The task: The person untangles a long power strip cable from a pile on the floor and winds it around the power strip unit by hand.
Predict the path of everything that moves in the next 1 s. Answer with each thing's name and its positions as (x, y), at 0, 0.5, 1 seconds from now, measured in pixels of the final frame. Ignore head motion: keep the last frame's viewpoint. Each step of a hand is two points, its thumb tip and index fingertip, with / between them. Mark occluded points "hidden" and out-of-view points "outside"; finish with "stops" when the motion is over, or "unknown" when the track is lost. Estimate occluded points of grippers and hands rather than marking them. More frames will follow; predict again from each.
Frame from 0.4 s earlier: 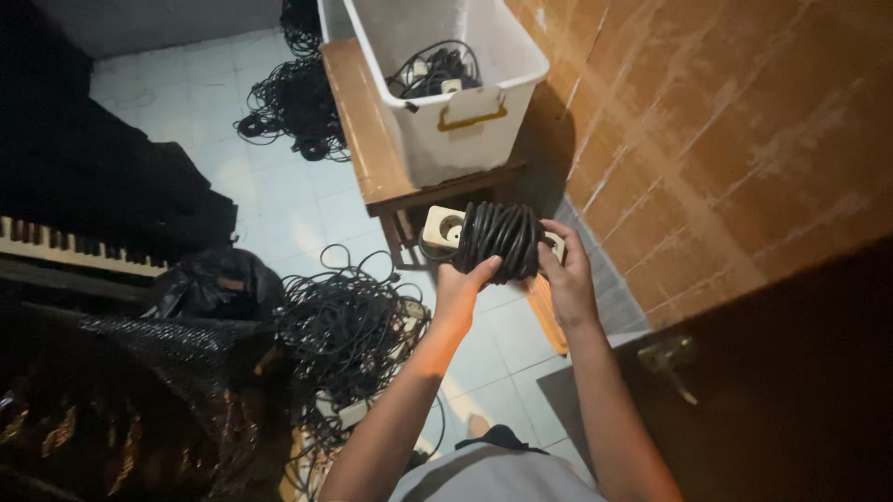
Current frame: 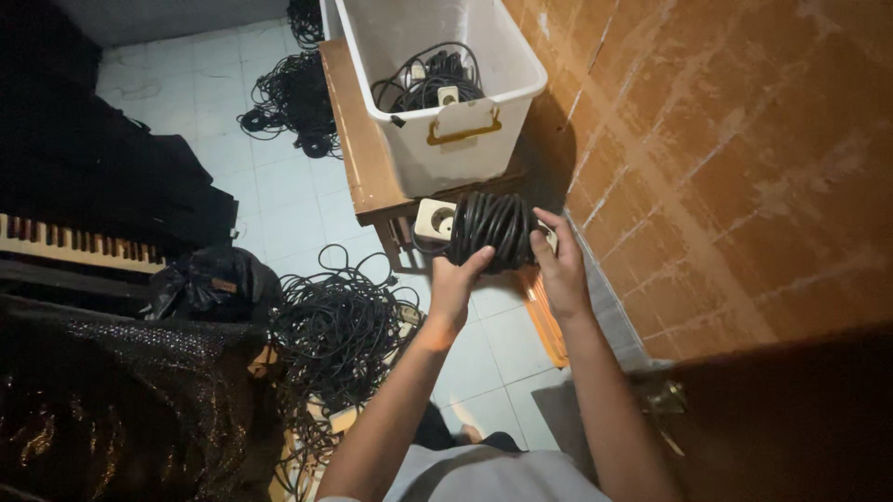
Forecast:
white power strip wrapped in black cable: (487, 231) (473, 149) (451, 78)
left hand: (488, 253)/(485, 236) (477, 166)/(475, 155) (455, 90)/(449, 82)
right hand: (534, 234)/(536, 213) (506, 158)/(519, 134) (480, 89)/(493, 65)

